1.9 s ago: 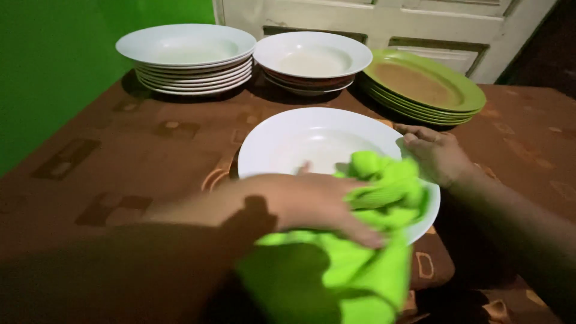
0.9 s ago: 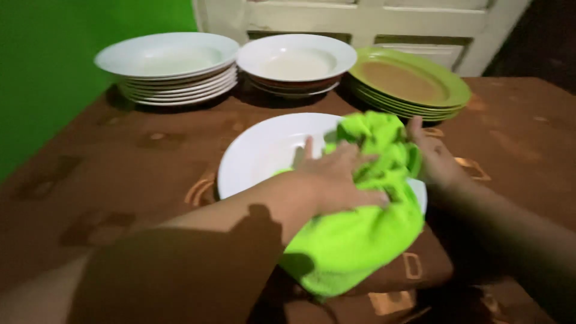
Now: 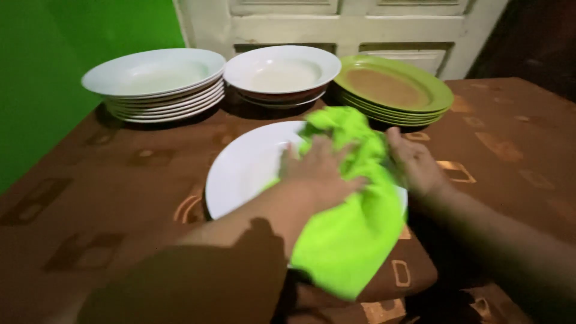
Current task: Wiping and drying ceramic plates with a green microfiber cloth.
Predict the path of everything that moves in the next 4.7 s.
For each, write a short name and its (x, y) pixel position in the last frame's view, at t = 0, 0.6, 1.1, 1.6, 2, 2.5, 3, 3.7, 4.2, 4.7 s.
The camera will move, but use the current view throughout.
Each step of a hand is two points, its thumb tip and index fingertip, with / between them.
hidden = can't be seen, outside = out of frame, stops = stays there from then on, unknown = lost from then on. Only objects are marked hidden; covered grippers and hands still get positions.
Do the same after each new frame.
white ceramic deep plate: (306, 189) (309, 186) (304, 183) (305, 176) (304, 175) (305, 177) (302, 178) (306, 176) (303, 173) (302, 172)
green microfiber cloth: (347, 202) (354, 236) (263, 230) (324, 196) (304, 245) (313, 191) (347, 236) (322, 254) (301, 230) (349, 232)
left hand: (366, 178)/(345, 148) (385, 223)/(361, 186) (278, 196)/(266, 166) (342, 168)/(329, 141) (311, 223)/(290, 185) (323, 169)/(317, 139) (376, 207)/(354, 180) (332, 235)/(299, 227) (306, 193)/(296, 175) (360, 199)/(356, 163)
right hand: (384, 135)/(375, 139) (377, 149)/(372, 135) (375, 157)/(373, 137) (379, 149)/(373, 137) (373, 151)/(368, 137) (379, 149)/(373, 134) (375, 145)/(370, 133) (368, 152)/(365, 140) (373, 147)/(368, 139) (375, 151)/(372, 133)

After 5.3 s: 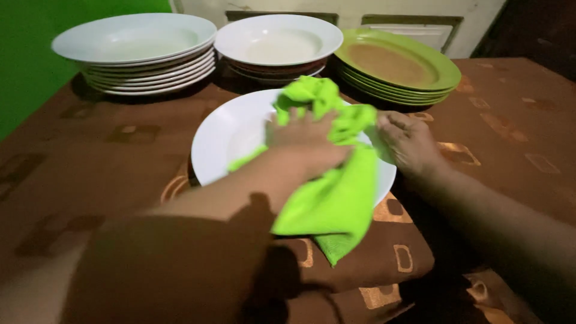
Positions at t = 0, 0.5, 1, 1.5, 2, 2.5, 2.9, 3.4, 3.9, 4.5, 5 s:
white ceramic deep plate: (293, 155) (297, 156) (298, 160) (299, 167) (300, 155) (298, 167) (299, 166) (291, 158) (299, 163) (296, 154) (294, 153)
green microfiber cloth: (324, 171) (249, 240) (339, 188) (223, 210) (330, 238) (295, 208) (259, 179) (350, 211) (251, 200) (294, 192) (353, 225)
left hand: (350, 143)/(327, 112) (271, 250)/(288, 207) (360, 166)/(351, 123) (268, 193)/(270, 169) (369, 230)/(362, 172) (335, 201)/(336, 158) (297, 145)/(279, 112) (397, 197)/(385, 147) (280, 163)/(266, 133) (324, 159)/(299, 135) (395, 216)/(375, 164)
right hand: (377, 126)/(373, 116) (371, 126)/(371, 112) (384, 115)/(379, 111) (370, 125)/(368, 116) (384, 123)/(374, 112) (370, 123)/(368, 116) (370, 126)/(367, 115) (383, 131)/(371, 118) (365, 137)/(365, 117) (373, 135)/(366, 116) (379, 130)/(366, 117)

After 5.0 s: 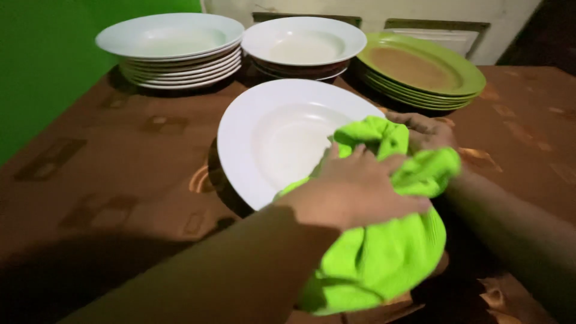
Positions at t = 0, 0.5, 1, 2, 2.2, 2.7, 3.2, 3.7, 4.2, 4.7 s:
white ceramic deep plate: (317, 153) (322, 156) (327, 155) (332, 159) (334, 154) (325, 143) (325, 147) (330, 149) (332, 154) (336, 60)
green microfiber cloth: (378, 221) (317, 201) (354, 207) (367, 170) (338, 175) (317, 167) (369, 183) (368, 150) (387, 162) (353, 162)
left hand: (422, 214)/(401, 165) (332, 165)/(309, 139) (326, 134)/(305, 113) (279, 207)/(307, 141) (285, 203)/(314, 140) (291, 191)/(330, 140) (326, 202)/(336, 147) (325, 208)/(331, 148) (297, 197)/(320, 173) (324, 38)/(331, 54)
right hand: (403, 134)/(390, 121) (390, 134)/(389, 122) (410, 110)/(401, 109) (350, 168)/(340, 134) (329, 141)/(333, 112) (291, 161)/(275, 136) (342, 163)/(333, 153) (349, 157)/(346, 146) (396, 143)/(380, 117) unknown

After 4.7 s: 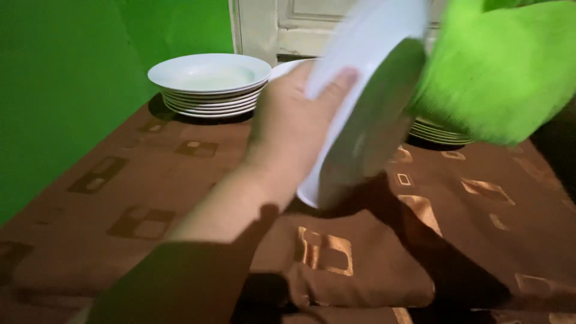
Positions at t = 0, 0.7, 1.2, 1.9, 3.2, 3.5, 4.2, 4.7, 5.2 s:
white ceramic deep plate: (364, 99) (357, 205) (356, 185) (345, 190) (357, 193) (355, 194) (357, 193) (361, 194) (362, 193)
green microfiber cloth: (371, 186) (330, 185) (383, 232) (297, 212) (342, 180) (351, 198) (372, 185) (383, 195) (310, 227)
left hand: (356, 83)/(360, 94) (285, 143)/(298, 159) (269, 153)/(285, 157) (264, 144)/(296, 154) (302, 168)/(291, 156) (298, 161)/(295, 149) (276, 156)/(298, 155) (270, 151)/(305, 158) (249, 146)/(292, 152)

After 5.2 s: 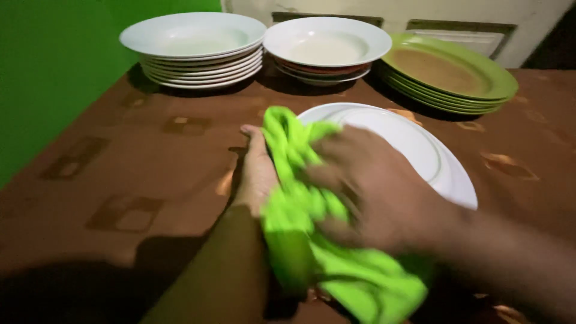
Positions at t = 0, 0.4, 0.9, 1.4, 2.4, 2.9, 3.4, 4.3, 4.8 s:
white ceramic deep plate: (376, 176) (367, 165) (375, 186) (370, 173) (377, 176) (381, 177) (377, 184) (377, 171) (379, 181)
green microfiber cloth: (320, 221) (466, 196) (337, 144) (402, 215) (384, 140) (398, 128) (350, 172) (402, 140) (347, 159)
left hand: (244, 124)/(295, 129) (270, 128)/(293, 131) (270, 129)/(305, 134) (264, 126)/(296, 136) (265, 125)/(306, 130) (272, 131)/(303, 140) (267, 128)/(304, 133) (265, 130)/(303, 137) (268, 120)/(311, 128)
right hand: (327, 226)/(308, 167) (465, 164)/(462, 138) (322, 125)/(312, 106) (406, 203)/(450, 146) (350, 131)/(360, 74) (374, 113)/(392, 87) (348, 182)/(342, 137) (384, 125)/(399, 96) (327, 150)/(332, 115)

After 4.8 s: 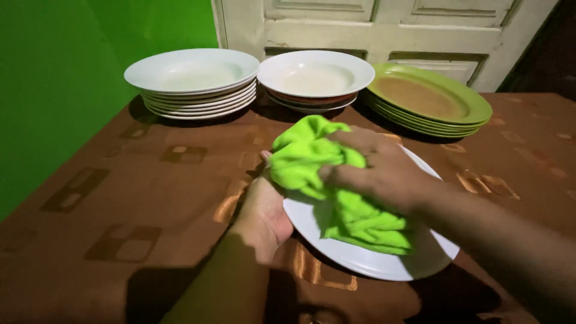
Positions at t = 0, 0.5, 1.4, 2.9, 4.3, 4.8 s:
white ceramic deep plate: (369, 202) (368, 195) (365, 204) (371, 209) (363, 195) (364, 191)
green microfiber cloth: (337, 182) (357, 168) (326, 168) (310, 182) (391, 151) (346, 177)
left hand: (263, 148)/(303, 153) (256, 154)/(297, 156) (262, 155)/(297, 160) (250, 153)/(297, 157) (254, 153)/(292, 156) (268, 153)/(287, 158)
right hand: (318, 175)/(322, 142) (353, 151)/(354, 132) (319, 149)/(323, 126) (298, 173)/(302, 145) (363, 133)/(369, 129) (329, 168)/(340, 128)

